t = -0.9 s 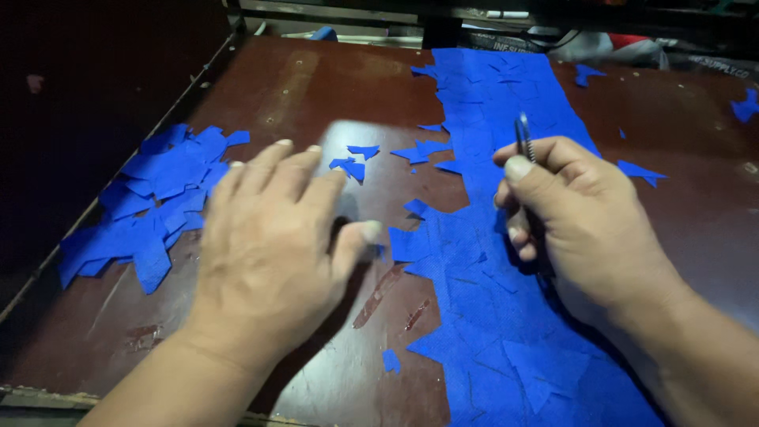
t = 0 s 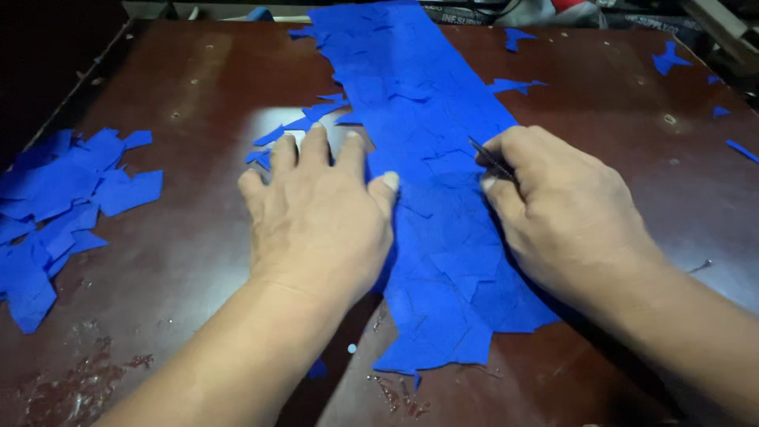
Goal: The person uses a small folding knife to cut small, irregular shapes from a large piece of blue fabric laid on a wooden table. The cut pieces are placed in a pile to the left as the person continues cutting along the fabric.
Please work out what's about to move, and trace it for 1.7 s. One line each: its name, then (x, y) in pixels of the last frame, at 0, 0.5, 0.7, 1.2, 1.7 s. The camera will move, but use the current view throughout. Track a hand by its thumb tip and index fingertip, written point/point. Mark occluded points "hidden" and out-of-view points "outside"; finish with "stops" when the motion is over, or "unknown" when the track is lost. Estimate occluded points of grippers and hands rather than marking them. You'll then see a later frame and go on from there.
small black knife: (493, 161) (490, 149) (488, 157) (492, 144) (491, 149)
left hand: (390, 177)/(361, 152) (408, 182)/(378, 134) (389, 166)/(370, 120) (316, 167)/(333, 184) (381, 154)/(379, 147)
right hand: (490, 178)/(483, 166) (489, 168)/(488, 153) (487, 179)/(486, 155) (500, 163)/(475, 145) (492, 165)/(478, 148)

